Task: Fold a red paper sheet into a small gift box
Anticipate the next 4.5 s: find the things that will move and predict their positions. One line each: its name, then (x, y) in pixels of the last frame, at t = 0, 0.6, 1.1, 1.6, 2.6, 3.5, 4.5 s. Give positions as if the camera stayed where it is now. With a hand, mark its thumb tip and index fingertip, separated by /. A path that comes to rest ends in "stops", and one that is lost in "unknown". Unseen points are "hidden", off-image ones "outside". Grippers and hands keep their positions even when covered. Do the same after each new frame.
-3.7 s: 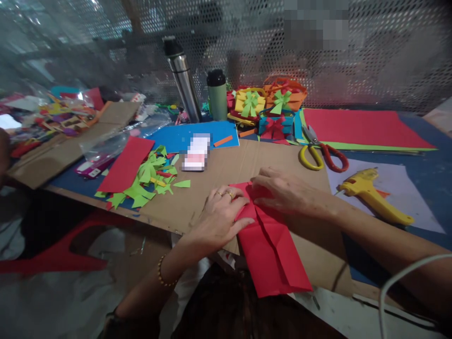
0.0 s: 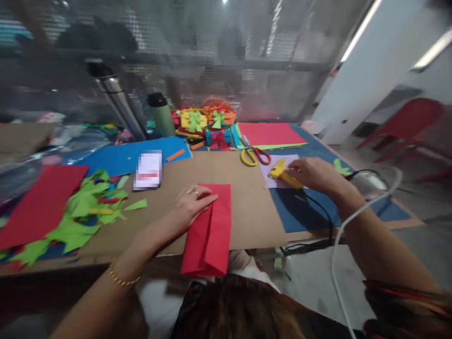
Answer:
yellow hot glue gun: (282, 173) (284, 171) (250, 162) (229, 166) (232, 167) (244, 167) (228, 161)
left hand: (205, 204)/(216, 198) (203, 205)/(217, 201) (203, 205)/(217, 199) (204, 207)/(219, 201) (198, 200)/(204, 197) (200, 197)/(203, 195) (215, 207)/(204, 200)
right hand: (288, 171)/(291, 175) (284, 177)/(289, 179) (249, 170)/(264, 187) (229, 168)/(223, 182) (231, 170)/(229, 190) (240, 171)/(251, 196) (220, 178)/(214, 188)

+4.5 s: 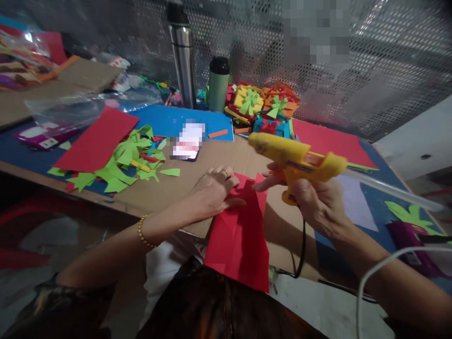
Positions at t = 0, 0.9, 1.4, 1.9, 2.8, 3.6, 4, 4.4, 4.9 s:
creased red paper sheet: (239, 232) (252, 235) (248, 237) stops
yellow hot glue gun: (297, 160) (285, 178) (286, 176) (283, 176) (280, 177) (280, 178) (281, 179) (300, 166) (303, 164)
left hand: (244, 201)/(234, 189) (230, 190)/(245, 190) (233, 193)/(244, 195) (225, 187)/(235, 191) (225, 188)/(235, 191) (225, 187)/(234, 191) (227, 187)/(237, 187) (228, 190)/(240, 185) (233, 191)/(244, 185)
right hand: (289, 180)/(261, 184) (281, 185)/(291, 203) (285, 181)/(295, 209) (278, 181)/(287, 204) (274, 185)/(286, 203) (274, 185)/(283, 200) (278, 186)/(279, 199) (298, 173)/(294, 192) (300, 170)/(294, 190)

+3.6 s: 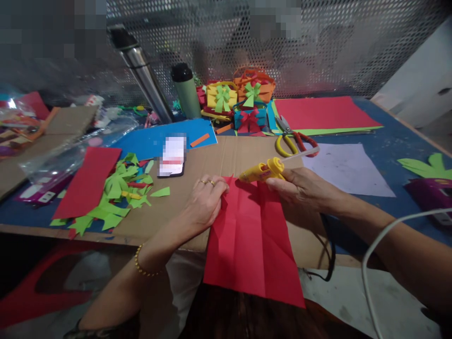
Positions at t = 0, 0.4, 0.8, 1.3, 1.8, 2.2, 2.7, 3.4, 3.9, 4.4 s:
yellow hot glue gun: (267, 170) (268, 172) (282, 153) (284, 151) (286, 149) (287, 147) (270, 171) stops
left hand: (217, 194)/(227, 196) (218, 194)/(228, 191) (220, 196)/(233, 187) (226, 196)/(236, 186) (228, 197)/(237, 182) (226, 192)/(232, 183) (236, 200)/(230, 184) stops
right hand: (262, 181)/(277, 192) (264, 181)/(274, 192) (279, 163)/(285, 182) (280, 160)/(284, 180) (282, 152)/(277, 177) (279, 154)/(287, 180) (265, 180)/(285, 193) (265, 182)/(286, 194) (266, 183)/(293, 195) (268, 181)/(296, 191)

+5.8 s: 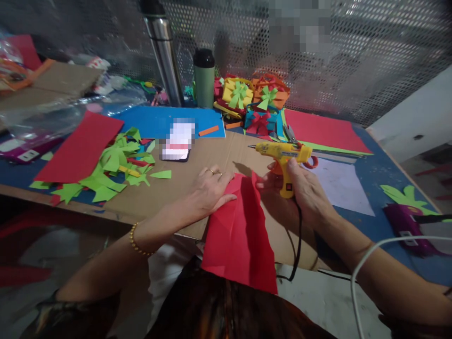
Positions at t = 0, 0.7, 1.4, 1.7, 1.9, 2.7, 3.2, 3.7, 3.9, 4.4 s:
creased red paper sheet: (239, 233) (233, 230) (231, 231) (231, 231) (231, 231) (231, 231) (230, 230) (230, 224) stops
yellow hot glue gun: (284, 156) (273, 159) (271, 158) (271, 157) (269, 157) (266, 158) (271, 155) (363, 134) (359, 168) (338, 187)
left hand: (234, 193)/(233, 177) (235, 195)/(231, 178) (226, 188)/(243, 184) (227, 189)/(242, 186) (227, 189)/(242, 187) (228, 189)/(242, 186) (228, 190)/(243, 185) (226, 188)/(243, 179) (222, 181)/(237, 172) (214, 196)/(229, 193)
right hand: (285, 156)/(268, 170) (271, 158)/(259, 172) (268, 159)/(257, 171) (268, 158)/(256, 170) (267, 158)/(254, 169) (264, 160)/(251, 171) (265, 157)/(251, 168) (353, 138)/(328, 162) (346, 175)/(350, 187) (341, 199)/(342, 184)

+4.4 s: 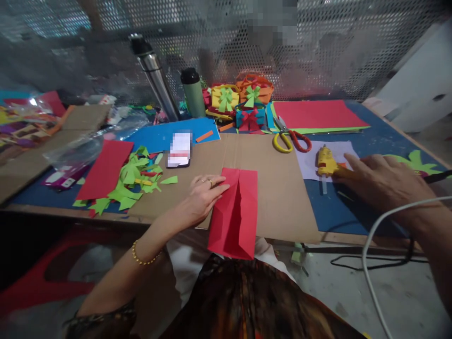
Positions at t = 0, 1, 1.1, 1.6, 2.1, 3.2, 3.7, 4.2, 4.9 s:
creased red paper sheet: (234, 213) (249, 220) (249, 220) (252, 204) (255, 212) (255, 211) (248, 205) (253, 211) (245, 222)
left hand: (216, 192)/(230, 188) (241, 200)/(242, 187) (240, 198)/(245, 185) (226, 185)/(250, 176) (227, 191)/(228, 189) (236, 185)/(240, 182) (236, 184)/(247, 186) (237, 184)/(247, 187) (243, 185)/(238, 190)
right hand: (339, 176)/(339, 162) (246, 196)/(248, 182) (248, 196)/(245, 182) (256, 186)/(247, 184) (253, 190)/(251, 186) (250, 185)/(252, 189) (249, 184)/(252, 185) (249, 184)/(247, 179) (274, 195)/(264, 200)

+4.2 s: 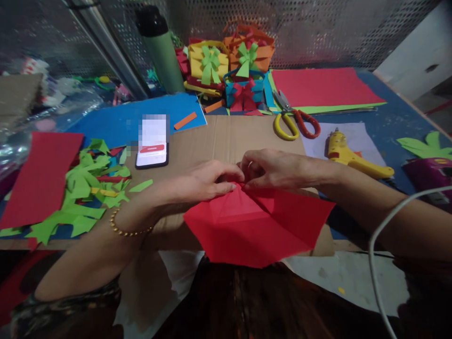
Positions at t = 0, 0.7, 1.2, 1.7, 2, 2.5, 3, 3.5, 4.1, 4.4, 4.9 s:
creased red paper sheet: (254, 220) (247, 240) (252, 244) (255, 256) (259, 257) (256, 256) (258, 250) (245, 247) (244, 253) (238, 253) (238, 253)
left hand: (232, 188)/(244, 189) (241, 188)/(234, 195) (239, 187)/(236, 197) (249, 194)/(245, 203) (258, 197)/(253, 209) (267, 198)/(259, 205) (261, 197)/(261, 191) (251, 192)/(254, 192) (248, 198)/(243, 192) (248, 201)/(241, 188) (239, 197)/(232, 191)
right hand: (247, 185)/(244, 178) (282, 202)/(268, 207) (280, 212)/(274, 223) (280, 210)/(273, 217) (280, 210)/(270, 215) (285, 208)/(275, 216) (290, 204)/(285, 215) (286, 204)/(292, 217) (283, 204)/(274, 211) (281, 202)/(266, 200) (279, 213)/(256, 205)

